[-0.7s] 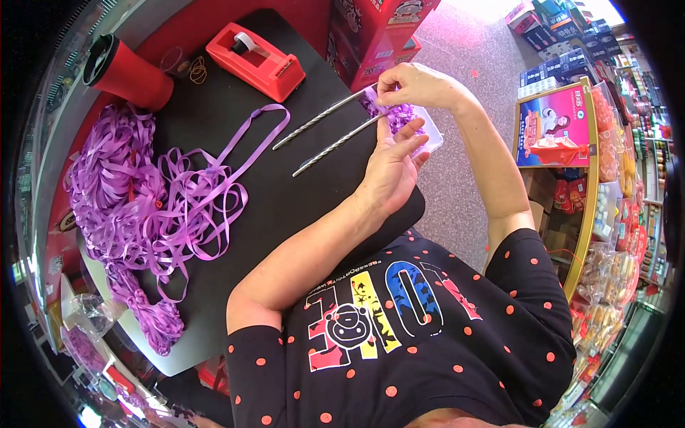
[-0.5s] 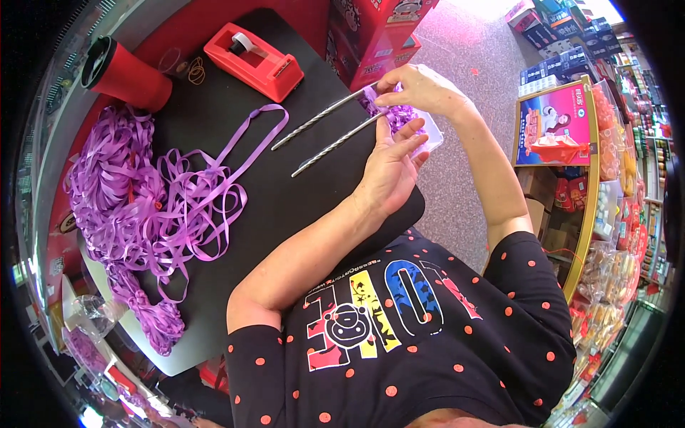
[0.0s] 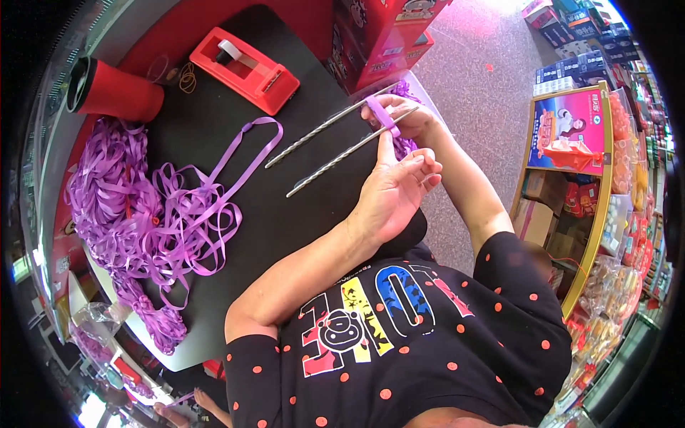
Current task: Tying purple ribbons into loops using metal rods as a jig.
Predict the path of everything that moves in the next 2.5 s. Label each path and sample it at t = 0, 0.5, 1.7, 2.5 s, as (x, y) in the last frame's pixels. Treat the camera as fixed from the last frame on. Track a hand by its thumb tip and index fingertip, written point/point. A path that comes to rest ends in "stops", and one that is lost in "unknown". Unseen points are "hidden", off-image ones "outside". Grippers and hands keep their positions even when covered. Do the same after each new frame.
right hand: (381, 110)/(360, 111) (384, 120)/(365, 125) (387, 120)/(379, 122) (389, 99)/(389, 111)

